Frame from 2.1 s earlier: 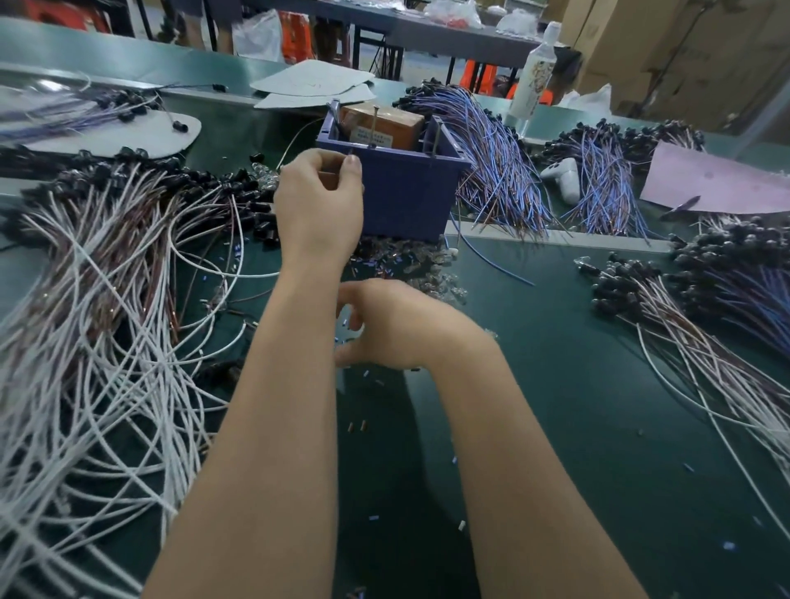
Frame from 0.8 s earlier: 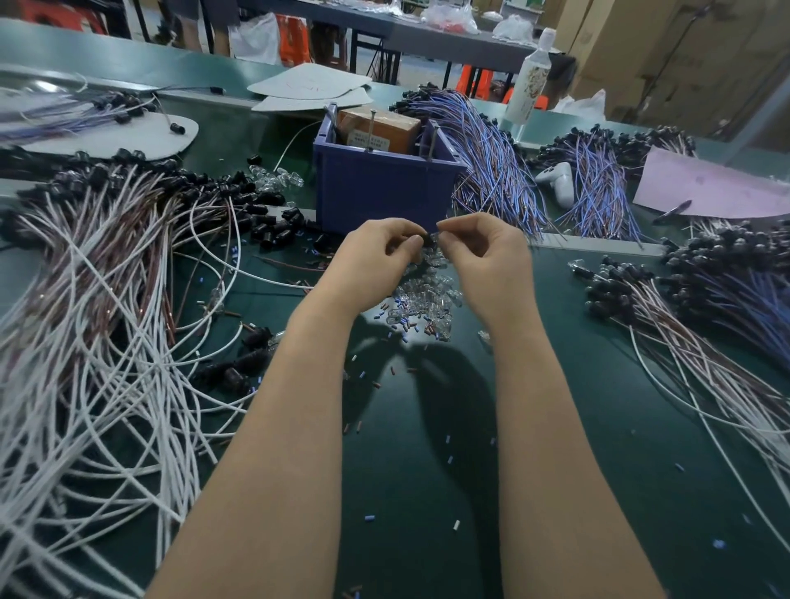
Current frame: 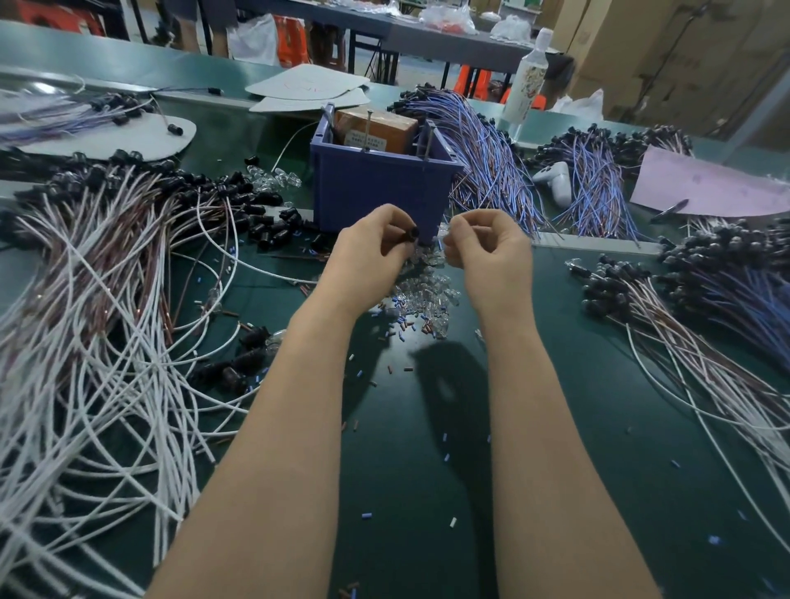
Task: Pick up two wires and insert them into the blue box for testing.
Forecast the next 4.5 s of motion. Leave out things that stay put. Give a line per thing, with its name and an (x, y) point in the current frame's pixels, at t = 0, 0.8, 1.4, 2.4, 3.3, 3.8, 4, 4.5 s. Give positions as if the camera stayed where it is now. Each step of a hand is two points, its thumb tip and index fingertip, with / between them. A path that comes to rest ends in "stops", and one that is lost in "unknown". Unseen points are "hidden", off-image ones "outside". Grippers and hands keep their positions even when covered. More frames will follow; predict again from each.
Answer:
white and brown wire pair with black bulb socket: (274, 275) (275, 265) (281, 271) (282, 275) (376, 226) (406, 222) (374, 194) (385, 229)
left hand: (410, 244)/(417, 231) (406, 234)/(420, 219) (431, 227)/(429, 220) (436, 236)/(433, 236) (485, 239)/(477, 295) (371, 196)/(390, 204) (404, 206)/(420, 218) (287, 147)/(331, 163)
right hand: (454, 222)/(455, 225) (426, 218)/(427, 217) (447, 214)/(446, 213) (438, 229)/(435, 228) (486, 237)/(478, 245) (504, 244)/(490, 258) (433, 220)/(420, 228) (466, 236)/(450, 240)

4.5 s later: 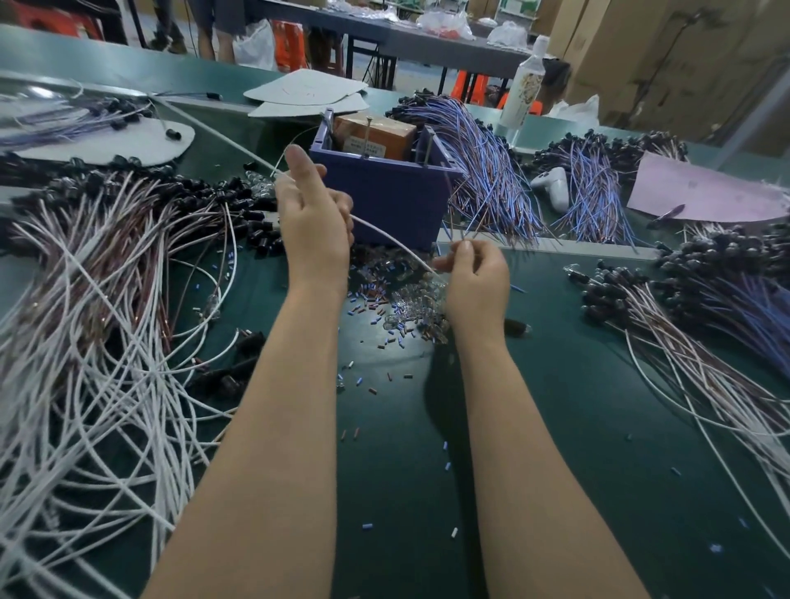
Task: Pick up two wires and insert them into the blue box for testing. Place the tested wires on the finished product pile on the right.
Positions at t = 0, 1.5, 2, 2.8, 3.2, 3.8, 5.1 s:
white and brown wire pair with black bulb socket: (385, 236) (410, 318) (411, 319) (409, 319) (436, 260) (544, 346) (756, 407)
left hand: (288, 155)/(331, 171) (395, 216)/(399, 258) (398, 217)/(401, 255) (396, 212)/(417, 251) (400, 170)/(416, 185) (438, 107)/(609, 140) (653, 280)/(677, 279)
right hand: (465, 243)/(449, 246) (448, 230)/(435, 198) (448, 231)/(433, 200) (444, 233)/(434, 213) (487, 249)/(476, 263) (588, 231)/(577, 215) (696, 317)/(688, 296)

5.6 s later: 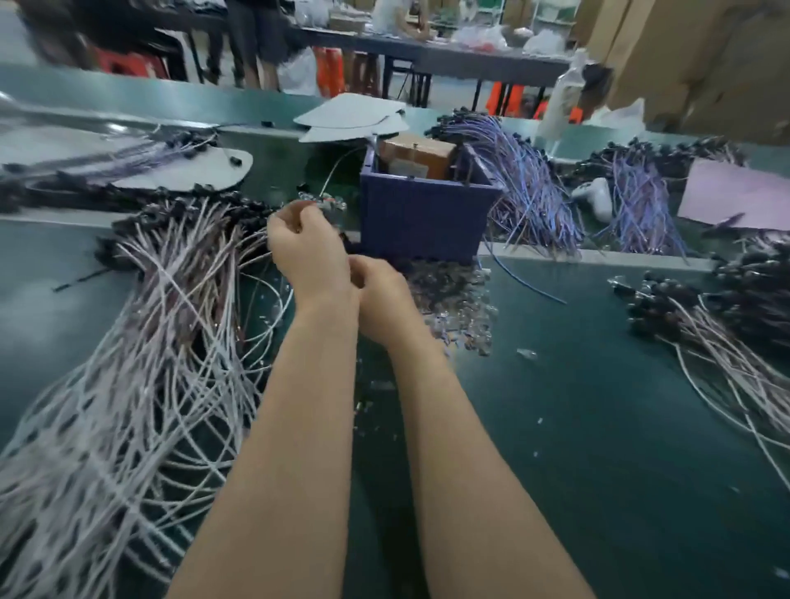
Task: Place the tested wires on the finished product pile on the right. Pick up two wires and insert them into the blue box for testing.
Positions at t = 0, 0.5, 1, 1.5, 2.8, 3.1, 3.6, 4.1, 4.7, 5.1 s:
white and brown wire pair with black bulb socket: hidden (312, 251) (550, 231) (586, 270) (584, 292) (587, 284) (592, 284) (588, 281) (608, 309) (579, 317)
left hand: (309, 219)/(313, 204) (262, 204)/(272, 198) (508, 235)/(518, 259) (502, 273)/(509, 295) (493, 266)/(499, 283) (501, 270)/(501, 295) (459, 274)/(476, 281) (494, 277)/(504, 290) (474, 271)/(471, 251) (504, 246)/(523, 262)
right hand: (336, 279)/(324, 272) (305, 225)/(312, 214) (578, 221)/(588, 213) (540, 263)/(534, 271) (514, 267)/(514, 282) (508, 269)/(510, 276) (530, 264)/(530, 270) (529, 265)/(527, 273) (533, 263)/(529, 265) (501, 249)/(497, 255)

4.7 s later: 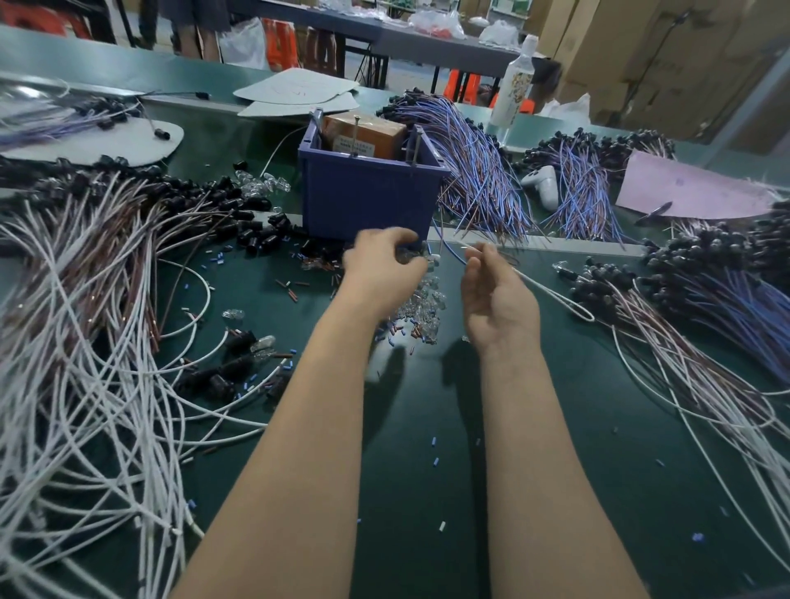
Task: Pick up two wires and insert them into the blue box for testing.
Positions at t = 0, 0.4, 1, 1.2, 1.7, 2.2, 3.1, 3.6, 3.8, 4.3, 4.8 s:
white and brown wire pair with black bulb socket: (549, 293) (522, 302) (401, 322) (400, 325) (385, 354) (392, 362) (395, 355) (395, 346) (395, 343) (383, 314) (384, 334)
left hand: (419, 256)/(417, 236) (449, 230)/(468, 246) (340, 219)/(362, 229) (339, 215)/(365, 228) (362, 216)/(378, 212) (404, 230)/(413, 236) (346, 211)/(355, 197) (354, 213)/(363, 200) (353, 212)/(361, 197) (328, 156)/(336, 134) (335, 202)/(340, 181)
right hand: (478, 248)/(474, 249) (446, 233)/(442, 239) (410, 194)/(390, 201) (392, 268)/(396, 293) (402, 223)/(384, 241) (407, 236)/(398, 253) (428, 228)/(426, 201) (422, 230)/(415, 214) (436, 227)/(428, 225) (469, 252)/(468, 253) (427, 228)/(435, 205)

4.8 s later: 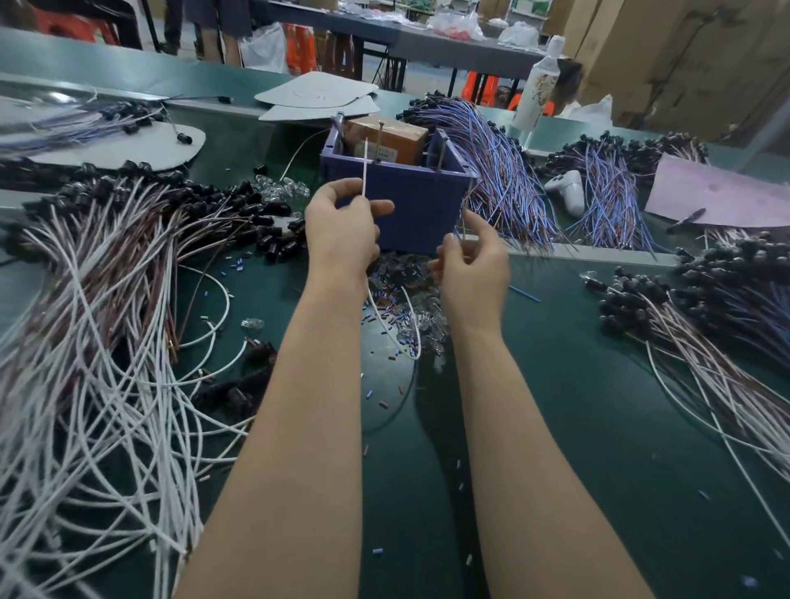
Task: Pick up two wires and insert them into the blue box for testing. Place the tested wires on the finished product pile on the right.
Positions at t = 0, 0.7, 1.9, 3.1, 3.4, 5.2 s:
white and brown wire pair with black bulb socket: (405, 346) (409, 352) (408, 353) (613, 305) outside hidden
left hand: (357, 209)/(363, 187) (369, 209)/(375, 190) (371, 213)/(378, 192) (686, 45)/(676, 93) outside unknown
right hand: (452, 236)/(460, 212) (441, 235)/(435, 211) (442, 239)/(436, 213) (769, 253)/(719, 249) outside unknown

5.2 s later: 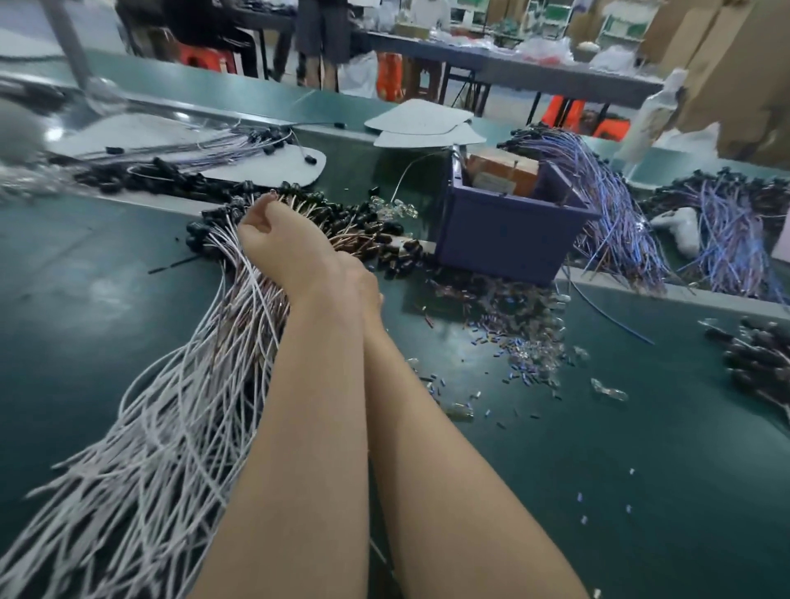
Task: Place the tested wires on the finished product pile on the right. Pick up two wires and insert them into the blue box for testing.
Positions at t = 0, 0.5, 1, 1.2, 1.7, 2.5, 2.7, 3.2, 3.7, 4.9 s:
white and brown wire pair with black bulb socket: hidden hidden hidden (371, 240) (652, 268) (671, 283) (669, 276) (694, 269) (711, 319) (719, 335)

